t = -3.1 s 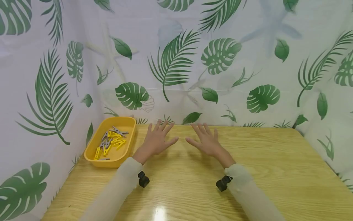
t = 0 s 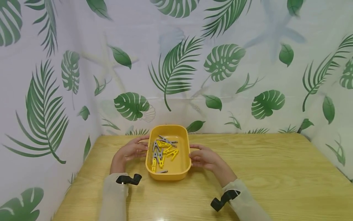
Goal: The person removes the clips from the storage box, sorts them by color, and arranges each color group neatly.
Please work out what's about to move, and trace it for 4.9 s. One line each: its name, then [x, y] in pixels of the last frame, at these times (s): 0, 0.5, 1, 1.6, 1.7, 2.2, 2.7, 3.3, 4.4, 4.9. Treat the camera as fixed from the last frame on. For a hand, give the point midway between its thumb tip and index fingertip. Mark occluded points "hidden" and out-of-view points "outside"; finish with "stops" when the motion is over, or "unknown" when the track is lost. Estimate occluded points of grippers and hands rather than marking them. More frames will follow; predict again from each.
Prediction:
yellow clip: [174, 154] [174, 154] [174, 154] [174, 154] [174, 154] [175, 153] [175, 153] [174, 153] [193, 132] [209, 135]
right hand: [193, 147] [194, 147] [195, 146] [182, 144] [182, 145] [181, 150] [181, 150] [181, 150] [200, 132] [214, 136]

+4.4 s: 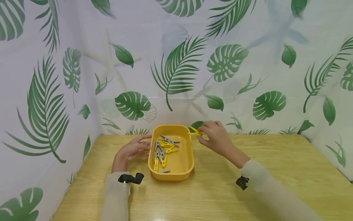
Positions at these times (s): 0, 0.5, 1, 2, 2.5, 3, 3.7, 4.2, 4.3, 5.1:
yellow clip: [195, 132] [211, 135] [212, 137] [211, 142] stops
right hand: [202, 133] [216, 136] [217, 138] [216, 143] [215, 143] [204, 137] [176, 151] [171, 160] [171, 161] [176, 160]

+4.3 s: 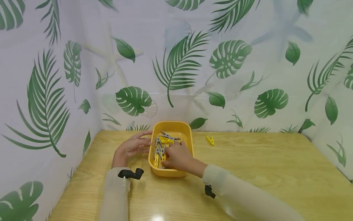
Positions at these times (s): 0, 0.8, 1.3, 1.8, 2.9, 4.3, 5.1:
yellow clip: [164, 158] [166, 154] [167, 155] [173, 151] [210, 133] [217, 138] [217, 139]
right hand: [172, 158] [176, 156] [178, 156] [181, 152] [215, 136] [221, 140] [221, 142]

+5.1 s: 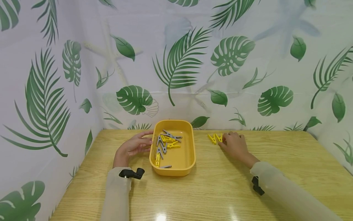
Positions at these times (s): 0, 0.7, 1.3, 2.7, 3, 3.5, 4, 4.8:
right hand: [223, 141] [222, 139] [201, 133] [176, 145] [176, 145] [177, 146] [176, 146] [185, 143]

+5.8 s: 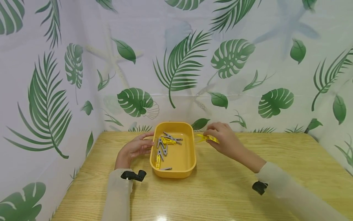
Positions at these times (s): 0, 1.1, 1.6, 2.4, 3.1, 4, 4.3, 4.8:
yellow clip: [202, 138] [232, 144] [232, 145] [228, 141] stops
right hand: [209, 136] [234, 141] [236, 144] [232, 142] [231, 142] [218, 136] [200, 136] [173, 152]

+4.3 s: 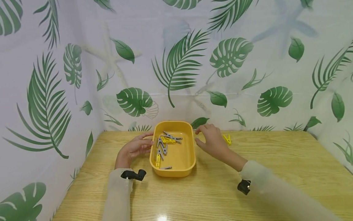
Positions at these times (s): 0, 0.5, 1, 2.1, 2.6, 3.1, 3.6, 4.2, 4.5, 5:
yellow clip: [158, 161] [158, 161] [158, 163] [160, 156] [163, 150] [163, 150] [164, 149] [164, 152] stops
right hand: [200, 135] [173, 152] [166, 160] [167, 153] [172, 154] [171, 151] [175, 151] [174, 153] stops

